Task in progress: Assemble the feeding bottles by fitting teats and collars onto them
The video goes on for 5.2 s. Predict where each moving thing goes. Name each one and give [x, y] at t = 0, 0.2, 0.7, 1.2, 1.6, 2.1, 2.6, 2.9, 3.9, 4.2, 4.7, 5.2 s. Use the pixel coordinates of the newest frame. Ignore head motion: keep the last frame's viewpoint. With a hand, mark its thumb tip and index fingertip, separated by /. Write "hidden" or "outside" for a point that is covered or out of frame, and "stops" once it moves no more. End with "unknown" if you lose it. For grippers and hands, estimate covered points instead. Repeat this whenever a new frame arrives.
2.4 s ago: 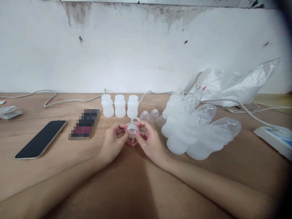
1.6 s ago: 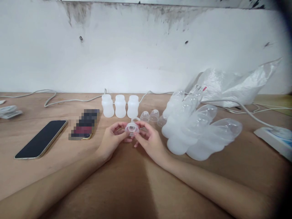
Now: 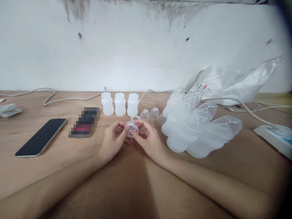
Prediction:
frosted bottle body: [133, 105] [133, 105] [133, 105] [133, 105] [120, 94] [124, 129] [125, 131] [125, 131] [128, 135] [125, 130] stops
collar with clear teat: [131, 130] [130, 129] [138, 123] [136, 125] [136, 125] [141, 120] [139, 123] [139, 124] [141, 130] [139, 125] stops
left hand: [131, 127]/[128, 129] [131, 127]/[127, 129] [131, 105]/[127, 94] [139, 103]/[134, 84] [128, 89]/[124, 80] [126, 134]/[127, 121] [128, 137]/[129, 122] [128, 138]/[128, 122] [130, 143]/[134, 125] [129, 138]/[132, 122] stops
right hand: [131, 132]/[133, 126] [130, 131]/[130, 127] [140, 127]/[142, 114] [134, 131]/[142, 111] [134, 131]/[138, 116] [141, 123]/[146, 115] [137, 129]/[139, 114] [136, 131]/[137, 118] [133, 133]/[141, 132] [134, 131]/[136, 125] [133, 134]/[136, 129] [135, 133]/[137, 125]

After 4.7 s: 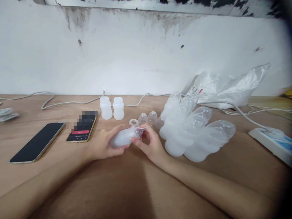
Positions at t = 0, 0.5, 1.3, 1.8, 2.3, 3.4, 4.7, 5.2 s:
frosted bottle body: [123, 137] [122, 136] [122, 134] [124, 137] [124, 138] [126, 138] [128, 138] [127, 146]
collar with clear teat: [137, 132] [137, 131] [136, 130] [138, 133] [137, 133] [138, 133] [140, 134] [146, 136]
left hand: [126, 145]/[130, 127] [126, 144]/[130, 126] [126, 144]/[131, 125] [127, 147]/[126, 128] [127, 147]/[124, 133] [132, 147]/[128, 133] [132, 142]/[130, 134] [134, 126]/[137, 118]
right hand: [131, 138]/[134, 133] [133, 138]/[135, 129] [133, 138]/[130, 123] [131, 139]/[135, 130] [131, 140]/[133, 128] [131, 136]/[132, 129] [131, 138]/[133, 132] [138, 136]/[138, 133]

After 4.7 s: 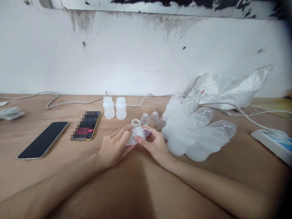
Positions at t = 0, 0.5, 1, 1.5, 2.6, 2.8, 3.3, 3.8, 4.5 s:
frosted bottle body: [131, 137] [130, 145] [133, 150] [132, 150] [130, 151] [130, 155] [148, 154] [144, 150] [141, 150]
collar with clear teat: [142, 133] [148, 135] [150, 137] [149, 136] [148, 137] [148, 138] [148, 129] [142, 131] [142, 132]
clear dome cap: [161, 123] [161, 123] [161, 123] [161, 123] [157, 117] [153, 115] [127, 113] [138, 114] [143, 127]
left hand: [135, 141]/[133, 133] [137, 125]/[140, 118] [159, 120]/[165, 115] [152, 119]/[159, 116] [158, 119]/[157, 113] [154, 116]/[153, 110] [122, 107]/[125, 107] [132, 112]/[134, 104] [140, 130]/[148, 116]
right hand: [134, 136]/[135, 132] [140, 134]/[140, 133] [142, 136]/[143, 133] [141, 137]/[143, 133] [138, 140]/[141, 132] [137, 144]/[142, 131] [141, 135]/[139, 125] [129, 145]/[136, 121] [127, 151]/[135, 124]

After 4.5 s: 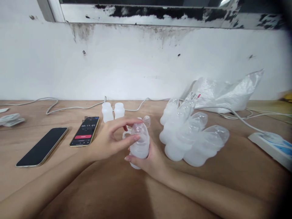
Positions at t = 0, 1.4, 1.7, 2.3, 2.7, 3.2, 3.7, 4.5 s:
frosted bottle body: [138, 156] [136, 154] [135, 154] [136, 121] [160, 118] [160, 122] stops
collar with clear teat: [140, 137] [138, 139] [137, 138] [129, 103] [162, 105] [164, 109] stops
clear dome cap: [140, 133] [138, 135] [137, 134] [127, 99] [162, 103] [165, 107] stops
left hand: [136, 136]/[144, 123] [138, 153]/[140, 138] [137, 153]/[140, 137] [134, 113]/[133, 105] [166, 114]/[162, 108] [165, 118]/[166, 112] [162, 116]/[161, 100] [114, 181]/[129, 159]
right hand: [124, 157]/[132, 130] [127, 158]/[130, 132] [126, 158]/[130, 132] [122, 171]/[117, 162] [123, 170]/[117, 161] [123, 170]/[117, 161] [123, 170]/[117, 161] [136, 172]/[128, 158]

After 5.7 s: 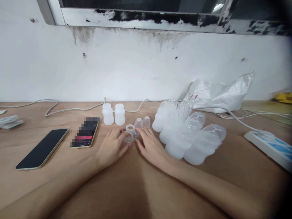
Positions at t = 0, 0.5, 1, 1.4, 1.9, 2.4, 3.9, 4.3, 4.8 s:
translucent collar ring: [129, 138] [127, 138] [125, 131] [128, 134] [130, 137] [130, 138] [129, 139] [129, 142] [130, 137]
clear silicone teat: [136, 134] [137, 135] [136, 132] [133, 136] [132, 138] [131, 139] [129, 140] [129, 142] [130, 136]
left hand: [129, 143]/[130, 135] [127, 142]/[127, 141] [124, 131]/[126, 132] [125, 132]/[127, 133] [133, 140]/[131, 136] [131, 138]/[131, 137] [129, 136]/[127, 137] [131, 138]/[128, 140] [131, 136]/[128, 135]
right hand: [139, 139]/[133, 129] [138, 138]/[134, 129] [137, 139]/[134, 129] [134, 138]/[131, 134] [133, 138]/[131, 136] [132, 139]/[130, 134] [131, 136]/[129, 135] [131, 137]/[130, 141] [132, 136]/[130, 132]

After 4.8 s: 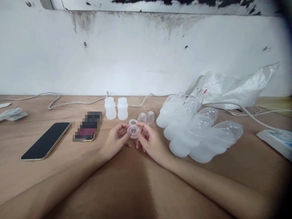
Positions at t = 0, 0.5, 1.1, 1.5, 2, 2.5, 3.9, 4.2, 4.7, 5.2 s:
clear silicone teat: [133, 131] [133, 133] [134, 132] [133, 132] [133, 133] [133, 132] [134, 136] [135, 137] [137, 137] [134, 135]
left hand: [135, 131]/[131, 131] [134, 133]/[130, 132] [134, 133]/[131, 130] [135, 133]/[129, 131] [134, 133]/[128, 132] [135, 132]/[129, 133] [134, 132]/[132, 136] [134, 132]/[132, 138] [133, 133]/[133, 134] [129, 132]/[127, 135]
right hand: [136, 132]/[134, 127] [136, 134]/[133, 129] [135, 134]/[132, 126] [135, 134]/[132, 123] [134, 134]/[131, 124] [134, 132]/[131, 124] [137, 132]/[131, 127] [136, 132]/[130, 129] [139, 131]/[132, 122] [133, 136]/[131, 131]

